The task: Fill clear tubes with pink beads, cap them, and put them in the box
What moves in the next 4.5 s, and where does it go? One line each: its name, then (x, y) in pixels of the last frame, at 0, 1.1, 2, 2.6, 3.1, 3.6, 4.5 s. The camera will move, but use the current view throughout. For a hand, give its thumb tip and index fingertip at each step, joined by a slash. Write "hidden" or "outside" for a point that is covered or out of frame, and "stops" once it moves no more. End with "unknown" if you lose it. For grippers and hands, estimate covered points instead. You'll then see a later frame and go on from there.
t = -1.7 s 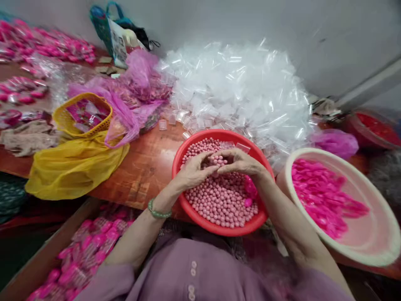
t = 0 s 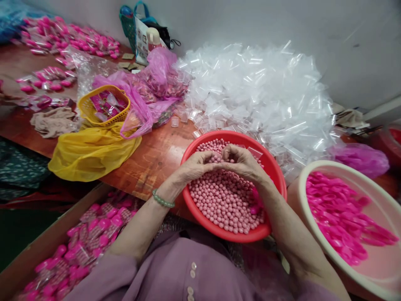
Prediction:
clear tube for pink beads: (217, 159) (213, 156) (219, 167) (212, 168) (217, 175) (216, 173) (215, 179)
pink plastic cap: hidden (253, 171) (237, 165) (224, 172) (223, 163) (220, 166) (217, 169)
left hand: (226, 166)/(219, 165) (222, 160)/(220, 155) (236, 172)/(224, 169) (225, 174)/(220, 169) (228, 185)/(230, 172) (226, 179)/(231, 173) (224, 182)/(229, 179)
right hand: (217, 164)/(228, 161) (249, 173)/(249, 176) (245, 155)/(240, 154) (225, 176)/(218, 158) (223, 163)/(226, 160) (220, 167)/(220, 165) (211, 184)/(213, 159)

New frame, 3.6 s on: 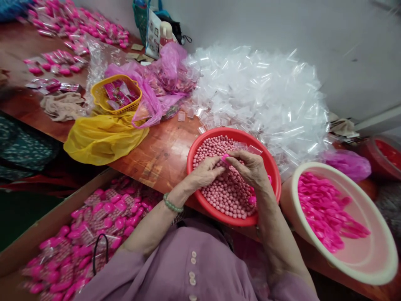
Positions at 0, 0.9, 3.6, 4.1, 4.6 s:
left hand: (229, 169)/(234, 165) (230, 169)/(233, 168) (225, 167)/(220, 153) (221, 172)/(221, 155) (235, 166)/(241, 165)
right hand: (225, 158)/(224, 157) (216, 173)/(220, 151) unknown

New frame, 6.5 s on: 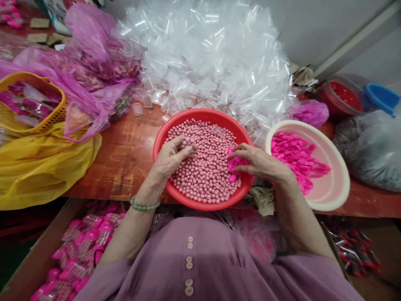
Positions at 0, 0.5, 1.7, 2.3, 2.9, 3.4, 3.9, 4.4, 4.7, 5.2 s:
clear tube for pink beads: (187, 145) (188, 149) (187, 148) (188, 154) (187, 156) (188, 155) (186, 152) (183, 149) stops
pink plastic cap: (231, 153) (233, 147) (204, 149) (191, 140) (192, 142) (201, 140) (187, 139) (183, 138) (182, 139) (179, 138)
left hand: (197, 148)/(194, 145) (200, 151)/(194, 150) (182, 135)/(194, 142) (194, 157)/(199, 151) (191, 153)/(197, 153) (189, 149)/(197, 149) (193, 157)/(195, 146) (191, 147)/(197, 139) (192, 150)/(199, 138) (186, 144)/(192, 144)
right hand: (233, 166)/(227, 159) (228, 152)/(225, 149) (204, 152)/(199, 142) (191, 140)/(188, 133) (193, 142)/(189, 138) (200, 139)/(198, 133) (187, 139)/(187, 134) (185, 139)/(186, 135) (185, 139)/(186, 136) (176, 162)/(177, 134)

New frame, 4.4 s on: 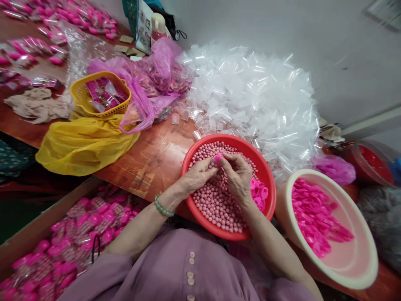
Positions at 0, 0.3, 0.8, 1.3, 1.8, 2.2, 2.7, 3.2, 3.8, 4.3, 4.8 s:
clear tube for pink beads: (214, 167) (215, 167) (214, 167) (214, 169) (214, 172) (219, 175) hidden hidden hidden hidden hidden
clear tube for pink beads: hidden hidden hidden hidden hidden hidden hidden (241, 157) (227, 166) (227, 180) (227, 171)
left hand: (224, 169)/(229, 163) (221, 171)/(229, 162) (222, 166)/(223, 165) (223, 168)/(223, 169) (213, 147)/(226, 165) (218, 156)/(225, 164) unknown
right hand: (220, 160)/(221, 156) (220, 160)/(221, 157) (204, 178)/(214, 153) (207, 176)/(215, 153) (206, 181)/(213, 154) (208, 182)/(215, 157) (226, 179)/(222, 165) (240, 160)/(240, 158) (224, 166)/(227, 166) (221, 174)/(226, 180) (239, 170)/(233, 173)

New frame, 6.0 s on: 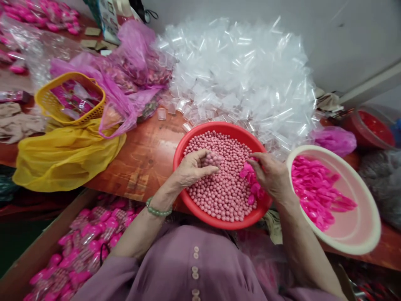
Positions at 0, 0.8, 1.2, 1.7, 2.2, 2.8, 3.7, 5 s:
pink plastic cap: (248, 168) (238, 154) (216, 163) (229, 156) (222, 152) (219, 153) (214, 148) (211, 147)
left hand: (222, 171)/(216, 162) (215, 158)/(210, 156) (214, 162)/(212, 158) (219, 169)/(218, 165) (218, 168)/(222, 161) (214, 174)/(223, 165) (215, 164)/(217, 159) (212, 160)/(215, 156)
right hand: (249, 160)/(247, 158) (238, 154)/(235, 149) (215, 166)/(209, 155) (226, 158)/(225, 146) (221, 155)/(224, 149) (220, 155)/(221, 150) (213, 148)/(215, 144) (205, 167)/(208, 142)

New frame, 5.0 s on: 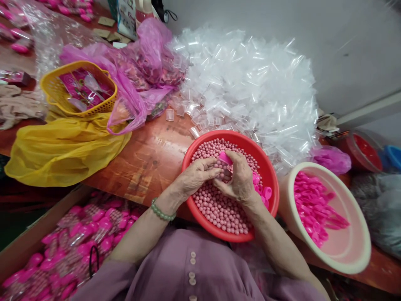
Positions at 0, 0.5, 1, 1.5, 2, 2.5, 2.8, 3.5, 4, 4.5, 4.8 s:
clear tube for pink beads: (223, 167) (229, 166) (220, 169) (225, 178) hidden hidden hidden hidden hidden hidden hidden
pink plastic cap: (225, 157) (236, 155) (225, 157) (227, 166) hidden hidden hidden hidden hidden hidden hidden
left hand: (227, 171)/(229, 166) (218, 155)/(227, 165) (219, 148)/(230, 163) (226, 150)/(236, 166) unknown
right hand: (215, 175)/(223, 151) (216, 172)/(235, 149) (209, 176)/(224, 152) (214, 181)/(224, 159) (217, 194)/(213, 176) (257, 179)/(248, 173) (259, 140)/(252, 140) (234, 129)/(231, 135) (229, 139)/(226, 136) (220, 162)/(213, 155) (238, 155)/(236, 148)

